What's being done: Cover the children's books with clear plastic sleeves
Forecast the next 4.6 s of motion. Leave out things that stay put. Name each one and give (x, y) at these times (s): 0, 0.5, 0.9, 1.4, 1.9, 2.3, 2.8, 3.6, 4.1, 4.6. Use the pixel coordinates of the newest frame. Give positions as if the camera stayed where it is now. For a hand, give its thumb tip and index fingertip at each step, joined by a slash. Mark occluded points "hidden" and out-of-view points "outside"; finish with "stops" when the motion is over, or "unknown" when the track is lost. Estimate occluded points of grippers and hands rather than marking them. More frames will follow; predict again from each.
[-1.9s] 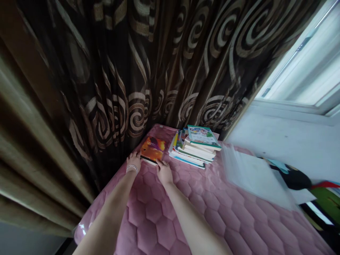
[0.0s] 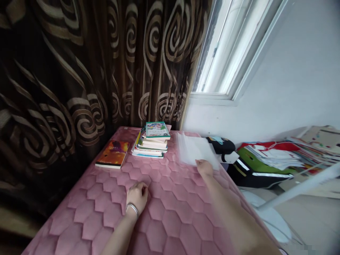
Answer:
clear plastic book sleeve: (197, 151) (180, 171) (159, 198) (159, 199) (157, 194) (155, 196) (159, 220) (168, 210) (163, 212) (164, 211)
left hand: (144, 189)/(147, 189) (144, 189)/(147, 189) (144, 184)/(145, 186) (143, 187)/(141, 181) (171, 231)/(174, 198) (137, 207)/(145, 196) (117, 221)/(124, 215) (181, 233)/(175, 203) stops

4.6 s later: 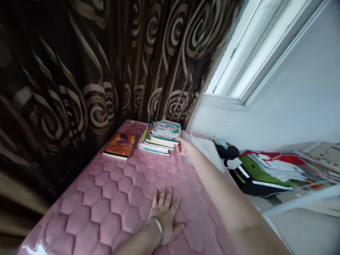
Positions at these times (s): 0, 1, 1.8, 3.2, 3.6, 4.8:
green illustrated children's book: (167, 131) (191, 206) (189, 204) (188, 205) (188, 205) (183, 231)
clear plastic book sleeve: (169, 204) (168, 205) (168, 204) (167, 204) (166, 205) (156, 182)
left hand: (184, 226)/(180, 198) (167, 217)/(170, 194) (173, 229)/(171, 197) (180, 226)/(173, 195) (180, 227)/(173, 196) (139, 171)/(138, 165)
right hand: (174, 139)/(175, 141) (202, 215)/(210, 231) (202, 201)/(203, 207) (202, 201)/(202, 204) (202, 203)/(204, 205) (193, 235)/(192, 240)

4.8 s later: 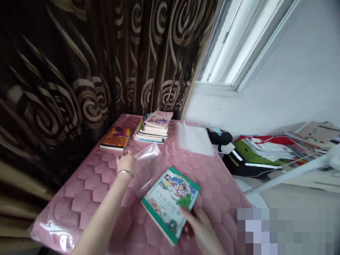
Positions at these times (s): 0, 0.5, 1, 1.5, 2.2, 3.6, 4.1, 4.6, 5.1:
green illustrated children's book: (171, 202) (167, 202) (164, 202) (160, 202) (160, 201) (162, 191) stops
clear plastic book sleeve: (149, 166) (163, 167) (161, 169) (161, 171) (161, 170) (163, 154) (163, 161) (160, 159) (161, 158)
left hand: (133, 159)/(132, 153) (152, 148)/(155, 146) (143, 160)/(139, 153) (142, 168)/(144, 164) (142, 168)/(145, 165) (142, 161)/(141, 171) (144, 161)/(140, 157) (147, 163)/(145, 154) (150, 165)/(147, 156)

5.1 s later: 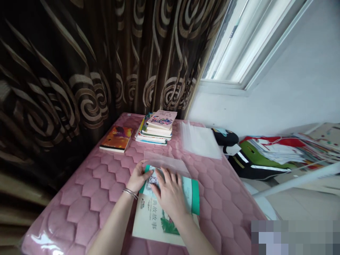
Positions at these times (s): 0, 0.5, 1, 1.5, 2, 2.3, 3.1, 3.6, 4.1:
clear plastic book sleeve: (166, 162) (166, 158) (166, 157) stops
right hand: (153, 184)/(154, 169) (179, 171)/(185, 160) (186, 169)/(187, 163) (185, 170)/(186, 164) (185, 170)/(186, 166) (186, 170)/(185, 168) (185, 173)/(181, 172) (185, 171)/(182, 172) (184, 174)/(181, 172)

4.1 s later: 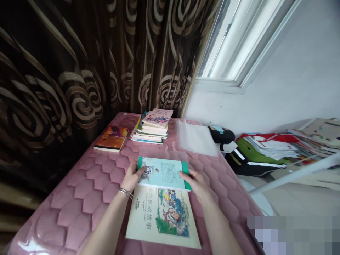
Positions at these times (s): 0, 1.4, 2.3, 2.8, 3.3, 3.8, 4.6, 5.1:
right hand: (179, 172)/(176, 170) (180, 171)/(176, 169) (179, 173)/(176, 169) (180, 172)/(177, 172) (179, 172)/(176, 171) (179, 173)/(177, 174) (180, 173)/(179, 177) (180, 172)/(178, 173)

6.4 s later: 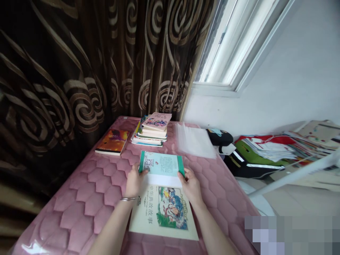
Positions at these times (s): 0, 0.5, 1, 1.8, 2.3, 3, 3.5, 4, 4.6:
left hand: (145, 170)/(142, 164) (142, 172)/(143, 167) (164, 170)/(159, 159) (162, 171)/(156, 158) (155, 167)/(155, 159) (155, 170)/(151, 159) (156, 170)/(151, 158) (157, 168)/(154, 158) (153, 167)/(151, 158)
right hand: (179, 172)/(180, 169) (177, 173)/(175, 170) (178, 173)/(175, 170) (167, 166)/(173, 160) (168, 167)/(173, 160) (155, 165)/(158, 159) (167, 168)/(173, 161) (168, 169)/(173, 161) (165, 168)/(170, 162)

